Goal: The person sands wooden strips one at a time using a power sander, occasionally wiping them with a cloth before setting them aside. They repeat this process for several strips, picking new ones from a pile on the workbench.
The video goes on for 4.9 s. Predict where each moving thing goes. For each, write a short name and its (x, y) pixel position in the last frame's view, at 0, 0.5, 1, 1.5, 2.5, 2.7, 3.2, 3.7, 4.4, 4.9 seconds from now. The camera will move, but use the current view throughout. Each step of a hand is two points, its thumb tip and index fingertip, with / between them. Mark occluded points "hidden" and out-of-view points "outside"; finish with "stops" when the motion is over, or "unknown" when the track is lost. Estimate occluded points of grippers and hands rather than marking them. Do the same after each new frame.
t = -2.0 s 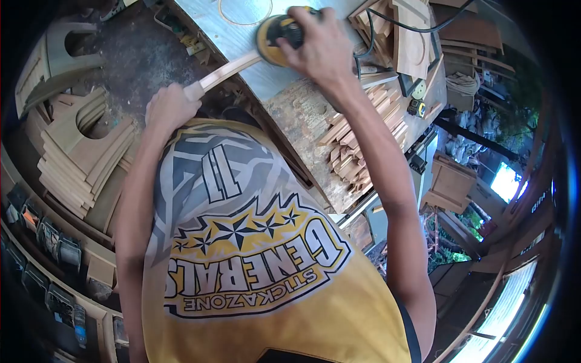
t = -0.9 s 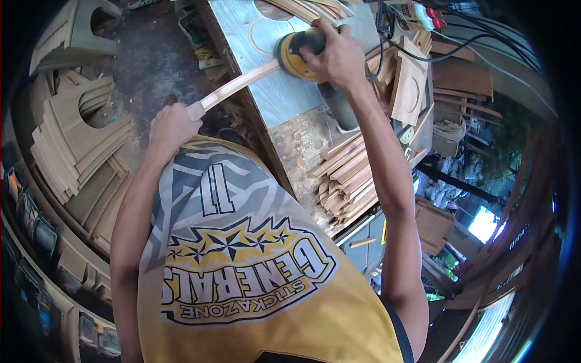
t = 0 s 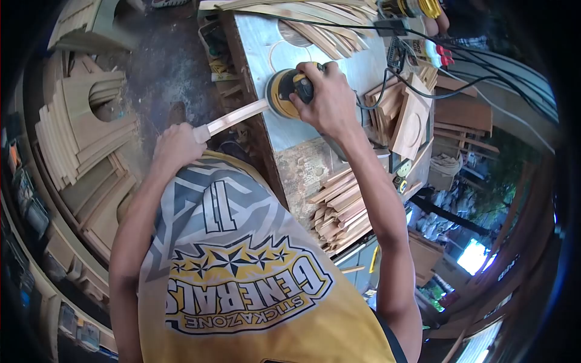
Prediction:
yellow and black power sander: (296, 92) (304, 88) (320, 90) (302, 95) (279, 104) (338, 99) (355, 87) (366, 99) stops
long wooden strip: (257, 107) (262, 109) (268, 103) (265, 111) (256, 127) (281, 118) (251, 101) (302, 114) (312, 9) (264, 26)
small beige cloth: (201, 134) (192, 141) (183, 143) (210, 131) (227, 134) (198, 156) (146, 167) (157, 148) (203, 111) (253, 123)
left hand: (200, 142)/(188, 137) (191, 149)/(183, 143) (188, 151)/(178, 146) (209, 140)/(199, 133) (222, 143)/(215, 136) (199, 161)/(192, 157) (167, 157)/(153, 152) (173, 144)/(157, 136) (186, 82)/(201, 83) (262, 112)/(265, 114)
right hand: (296, 95)/(301, 66) (304, 88)/(315, 64) (320, 89)/(332, 64) (301, 94)/(309, 68) (281, 104)/(289, 79) (334, 90)/(348, 71) (347, 73)/(368, 60) (417, 104)/(427, 94) (288, 128)/(271, 120) (254, 143)/(256, 138)

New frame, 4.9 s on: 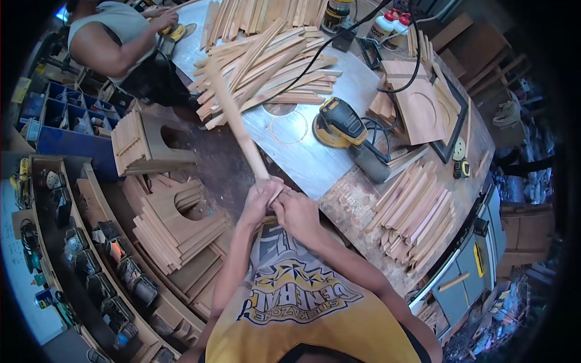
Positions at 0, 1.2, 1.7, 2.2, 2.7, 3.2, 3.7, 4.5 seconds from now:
yellow and black power sander: (342, 125) (291, 161) (291, 153) (318, 126) (309, 148) (335, 128) (333, 129) (343, 145)
long wooden strip: (239, 127) (285, 183) (287, 182) (302, 163) (296, 175) (289, 176) (258, 176) (308, 161)
small beige cloth: (271, 190) (272, 197) (269, 203) (265, 209) (273, 202) (264, 212) (230, 232) (258, 199)
left hand: (270, 180)/(280, 179) (277, 202)/(268, 204) (273, 209)/(268, 212) (268, 214)/(259, 214) (277, 208)/(267, 208) (270, 214)/(262, 220) (243, 221)/(237, 222) (261, 208)/(251, 204)
right hand: (275, 203)/(278, 198) (289, 163)/(279, 141) (289, 159)/(279, 136) (313, 126)/(311, 99) (304, 153)/(297, 133) (330, 128)/(328, 105) (328, 126)/(328, 102) (339, 146)/(338, 120)

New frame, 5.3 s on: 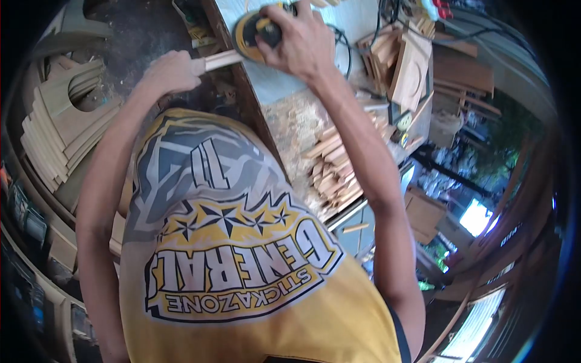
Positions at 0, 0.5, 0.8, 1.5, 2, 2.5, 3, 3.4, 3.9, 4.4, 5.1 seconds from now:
yellow and black power sander: (263, 34) (291, 37) (283, 34) (323, 28) (264, 45) (296, 44) (335, 42) (342, 36) (331, 74) (290, 78) (287, 68)
long wooden strip: (230, 58) (244, 50) (239, 53) (216, 68) (222, 77) (226, 76) outside outside (255, 50) (241, 79) (240, 84)
small beige cloth: (197, 66) (192, 73) (194, 78) (159, 108) (198, 84) (167, 99) (65, 138) (118, 158) (194, 109) (198, 114) (196, 120)
left hand: (193, 79)/(179, 72) (193, 87)/(180, 81) (199, 89)/(183, 85) (164, 111)/(150, 111) (197, 94)/(182, 89) (169, 111)/(154, 108) (92, 105)/(82, 108) (162, 108)/(139, 124) (207, 114)/(194, 108) (202, 122)/(190, 116) (200, 123)/(190, 119)
right hand: (266, 39)/(269, 14) (296, 29)/(304, 2) (292, 24)/outside (326, 21)/(337, 3) (261, 56)/(259, 27) (294, 48)/(299, 23) (329, 35)/(341, 16) (328, 36)/(345, 15) (323, 78)/(331, 56) (286, 87)/(293, 60) (284, 79)/(292, 53)

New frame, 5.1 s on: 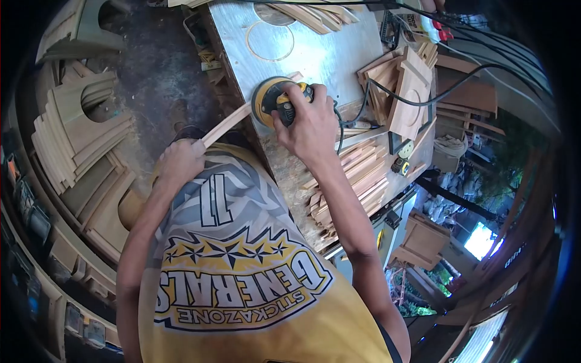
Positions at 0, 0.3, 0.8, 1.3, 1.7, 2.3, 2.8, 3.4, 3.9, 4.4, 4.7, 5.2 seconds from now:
yellow and black power sander: (281, 103) (287, 99) (268, 114) (293, 94) (304, 103) (301, 95) (293, 97) (291, 109) (311, 84) (310, 86) (314, 103) (284, 70)
long wooden strip: (241, 114) (240, 111) (236, 106) (237, 104) (242, 105) (244, 113) (242, 112) (241, 97) (253, 11) (310, 46) (247, 90) (241, 85)
small beige cloth: (198, 147) (196, 148) (196, 145) (195, 146) (197, 149) (200, 151) (199, 150) (195, 146) (173, 177) (200, 207) (187, 152) (175, 107)
left hand: (201, 150)/(192, 145) (202, 155)/(191, 148) (201, 150)/(196, 140) (201, 149)/(195, 143) (201, 151)/(195, 141) (205, 152)/(197, 150) (205, 153)/(198, 147) (202, 150)/(193, 145) (206, 178)/(188, 188) (238, 208)/(224, 212) (202, 161)/(193, 163) (174, 119)/(163, 111)
right hand: (278, 113)/(286, 88) (286, 109)/(293, 84) (269, 128)/(268, 104) (291, 102)/(298, 80) (304, 106)/(313, 83) (298, 101)/(310, 80) (291, 106)/(303, 84) (287, 119)/(295, 95) (304, 83)/(321, 62) (303, 86)/(320, 64) (308, 110)/(320, 86) (286, 75)/(289, 47)

